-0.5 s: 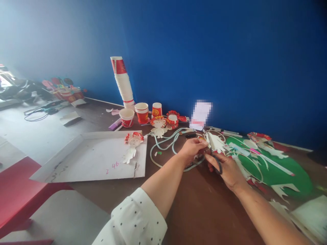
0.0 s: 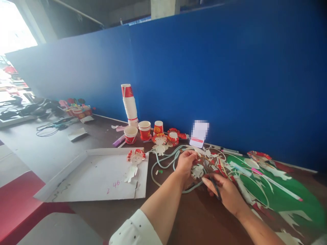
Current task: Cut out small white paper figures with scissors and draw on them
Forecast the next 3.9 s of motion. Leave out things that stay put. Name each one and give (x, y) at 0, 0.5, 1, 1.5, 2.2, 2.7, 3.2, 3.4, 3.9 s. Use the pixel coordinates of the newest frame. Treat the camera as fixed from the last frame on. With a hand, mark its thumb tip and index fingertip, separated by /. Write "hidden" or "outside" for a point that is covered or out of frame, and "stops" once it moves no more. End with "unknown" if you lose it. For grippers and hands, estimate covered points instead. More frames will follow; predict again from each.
black-handled scissors: (212, 180) (227, 170) (224, 165) (222, 168) (222, 168) (223, 168) (223, 167) (220, 168) (219, 170)
white paper figure cutout: (203, 160) (207, 156) (216, 163) (215, 164) (215, 165) (216, 166) (216, 167) (214, 167) (206, 162)
left hand: (200, 152)/(196, 155) (205, 157)/(203, 156) (214, 169)/(213, 167) (212, 168)/(212, 168) (212, 168)/(212, 170) (212, 169)/(213, 170) (216, 168)/(214, 172) (214, 168)/(211, 170) (200, 158)/(200, 160)
right hand: (203, 179)/(202, 180) (214, 172)/(215, 164) (216, 171)/(217, 163) (216, 173)/(216, 165) (216, 173)/(216, 165) (217, 173)/(217, 166) (217, 172)/(217, 165) (214, 173)/(214, 165) (211, 173)/(215, 167)

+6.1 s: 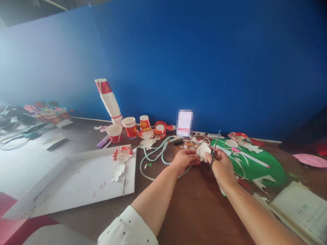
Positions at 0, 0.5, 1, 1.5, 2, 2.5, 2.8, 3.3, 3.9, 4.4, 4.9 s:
white paper figure cutout: (203, 151) (197, 147) (199, 146) (198, 146) (201, 149) (200, 150) (200, 149) (199, 149) (193, 148) (194, 148) (196, 149)
left hand: (203, 155)/(199, 154) (197, 151)/(194, 151) (200, 152)/(196, 151) (201, 153)/(196, 154) (197, 150)/(195, 151) (196, 148)/(194, 151) (196, 149)/(193, 151) (195, 148)/(193, 151) (194, 147)/(190, 151) (194, 149)/(192, 152) (195, 149)/(194, 151)

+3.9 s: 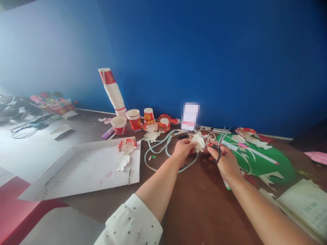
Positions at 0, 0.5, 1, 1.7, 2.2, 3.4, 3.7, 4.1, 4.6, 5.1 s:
black-handled scissors: (219, 146) (218, 145) (217, 145) (223, 144) (214, 146) (203, 158) (204, 159) (209, 150) stops
white paper figure cutout: (199, 142) (199, 142) (202, 143) (204, 142) (198, 137) (195, 133) (195, 132) (194, 132) (197, 133) (202, 137)
left hand: (199, 141)/(195, 145) (199, 143)/(197, 146) (200, 143)/(200, 145) (201, 143)/(197, 144) (196, 139)/(195, 138) (191, 135)/(190, 133) (191, 135)/(190, 133) (191, 135)/(190, 133) (192, 136)/(192, 134) (198, 140)/(197, 138)
right hand: (207, 147)/(209, 142) (207, 147)/(208, 142) (206, 149)/(209, 142) (210, 146)/(215, 140) (204, 149)/(205, 144) (194, 157)/(193, 157) (193, 158)/(193, 157) (200, 152)/(200, 150) (201, 150)/(201, 149) (201, 149)/(202, 151)

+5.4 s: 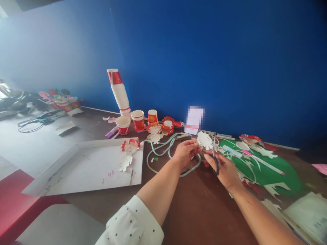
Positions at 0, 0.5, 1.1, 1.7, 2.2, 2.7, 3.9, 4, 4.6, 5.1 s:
black-handled scissors: (214, 154) (215, 153) (219, 152) (218, 152) (219, 152) (219, 152) (219, 151) (218, 151) (228, 149) (229, 148)
white paper figure cutout: (205, 141) (207, 143) (211, 146) stops
left hand: (200, 143)/(200, 142) (202, 145)/(202, 144) (208, 151)/(206, 153) (209, 152)/(207, 154) (210, 152)/(206, 154) (210, 152)/(205, 152) (210, 153)/(205, 153) (210, 153)/(205, 153) (209, 152)/(203, 152) (211, 155)/(209, 153)
right hand: (205, 155)/(204, 153) (206, 154)/(206, 155) (209, 153)/(211, 162) (209, 153)/(211, 162) (209, 153)/(209, 158) (209, 153)/(208, 157) (209, 152)/(208, 156) (209, 152)/(208, 156) (213, 151)/(216, 145) (213, 152)/(217, 146)

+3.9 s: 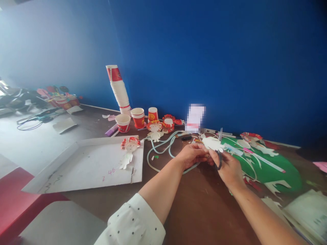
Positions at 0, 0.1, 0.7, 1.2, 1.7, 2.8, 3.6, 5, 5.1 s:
black-handled scissors: (220, 149) (220, 149) (229, 147) (230, 146) (227, 147) (225, 146) (230, 146) (210, 156) (210, 156)
white paper figure cutout: (213, 144) (212, 144) (211, 145) (213, 145) (212, 144) (212, 145) (210, 148) (199, 140) (199, 140)
left hand: (211, 150)/(206, 151) (211, 151)/(206, 151) (211, 150)/(204, 150) (212, 153)/(210, 151) (209, 149)/(205, 149) (212, 150)/(205, 150) (212, 146)/(207, 145) (206, 141)/(203, 142) (206, 141)/(202, 142)
right hand: (210, 150)/(209, 154) (210, 150)/(209, 154) (214, 149)/(217, 143) (214, 150)/(218, 144) (211, 150)/(215, 145) (210, 151)/(213, 148) (215, 149)/(218, 142) (203, 154)/(198, 154) (203, 154)/(199, 154)

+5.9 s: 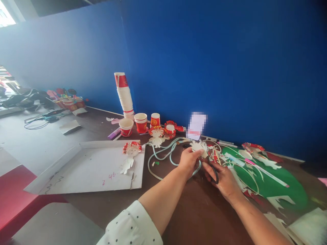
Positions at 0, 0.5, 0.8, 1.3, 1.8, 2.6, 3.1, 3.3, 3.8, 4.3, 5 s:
black-handled scissors: (211, 165) (211, 165) (211, 165) (211, 165) (210, 165) (210, 164) (210, 164) (210, 162) (216, 161) (225, 157) (225, 158)
white paper figure cutout: (199, 148) (199, 149) (199, 149) (198, 149) (198, 149) (198, 149) (198, 149) (197, 149) (199, 150) (207, 154) (208, 156)
left hand: (206, 149)/(203, 150) (206, 149)/(202, 151) (206, 149)/(201, 152) (205, 149)/(200, 150) (203, 148)/(199, 150) (203, 149)/(199, 152) (203, 149)/(200, 152) (203, 148)/(201, 151) (205, 151)/(202, 152) (213, 164)/(210, 158) (216, 164)/(211, 158)
right hand: (203, 165)/(200, 165) (203, 165)/(203, 173) (203, 165)/(203, 172) (203, 165)/(202, 169) (202, 165)/(200, 167) (203, 165)/(202, 168) (202, 165)/(203, 171) (202, 165)/(202, 168) (207, 161)/(206, 159) (213, 159)/(213, 153) (212, 160)/(214, 153)

